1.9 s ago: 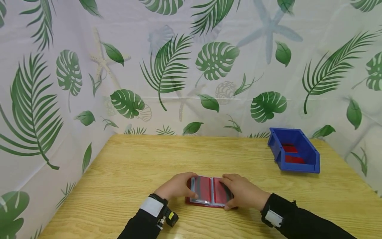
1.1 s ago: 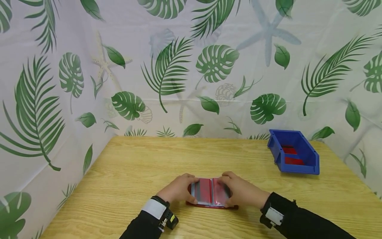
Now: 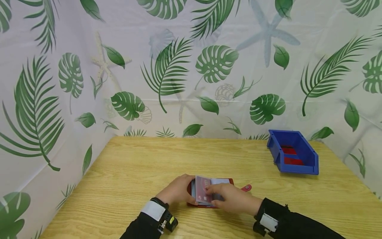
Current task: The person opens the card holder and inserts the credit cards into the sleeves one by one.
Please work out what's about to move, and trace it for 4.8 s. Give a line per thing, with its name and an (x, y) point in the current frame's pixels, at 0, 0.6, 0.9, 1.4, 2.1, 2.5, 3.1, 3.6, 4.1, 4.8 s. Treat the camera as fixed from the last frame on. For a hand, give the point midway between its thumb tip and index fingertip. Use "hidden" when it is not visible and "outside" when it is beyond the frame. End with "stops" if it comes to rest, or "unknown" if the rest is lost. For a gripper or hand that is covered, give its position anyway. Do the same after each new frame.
red card with black stripe: (293, 161) (293, 161) (293, 161) (293, 161) (293, 161) (285, 157) (286, 155) (286, 153) (288, 151) (288, 139)
right hand: (212, 192) (211, 194) (215, 190) (255, 159) (285, 150) (284, 156) (284, 156) (283, 155) (284, 152) (287, 132)

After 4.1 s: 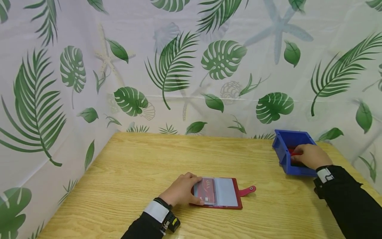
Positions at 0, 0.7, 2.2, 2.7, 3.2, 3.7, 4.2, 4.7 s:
red card with black stripe: (296, 153) (298, 141) (225, 185) (226, 185) (223, 191) (218, 192) (214, 191) (213, 191)
right hand: (291, 153) (295, 133) (233, 171) (234, 172) (231, 177) (225, 180) (220, 180) (227, 178)

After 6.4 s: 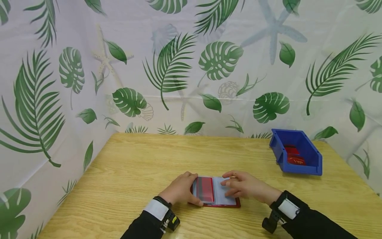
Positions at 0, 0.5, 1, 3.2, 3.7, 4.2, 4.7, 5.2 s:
red VIP card: (296, 161) (296, 161) (296, 161) (290, 156) (291, 154) (294, 149) (272, 149) (239, 168)
right hand: (228, 174) (268, 151) (291, 148) (291, 157) (292, 153) (295, 147) (273, 145) (244, 164)

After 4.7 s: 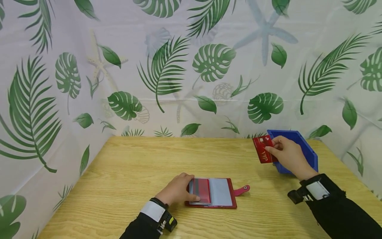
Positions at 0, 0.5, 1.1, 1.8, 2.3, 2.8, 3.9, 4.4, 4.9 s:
red VIP card: (264, 149) (232, 170) (214, 183) (204, 185) (203, 187) (206, 187) (215, 192) (213, 193) (218, 193)
left hand: (203, 182) (205, 177) (212, 174) (204, 176) (203, 176) (206, 179) (215, 178) (215, 174) (221, 173)
right hand: (267, 144) (239, 164) (222, 175) (223, 181) (225, 190) unknown

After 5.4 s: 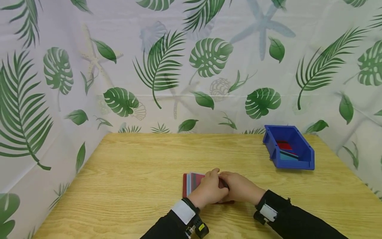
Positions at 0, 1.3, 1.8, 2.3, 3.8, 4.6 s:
red VIP card: hidden (220, 182) (220, 182) (220, 182) (203, 179) (201, 180)
left hand: (226, 174) (202, 180) (203, 180) (204, 180) (204, 179) (203, 174)
right hand: (221, 182) (224, 179) (223, 177) (222, 173) (210, 174) (209, 185)

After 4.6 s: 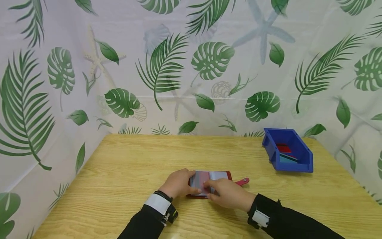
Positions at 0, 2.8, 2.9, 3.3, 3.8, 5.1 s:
teal card with black stripe: (288, 158) (281, 152) (282, 152) (283, 152) (280, 137) (220, 176)
right hand: (209, 186) (283, 150) (283, 150) (283, 150) (280, 136) (225, 163)

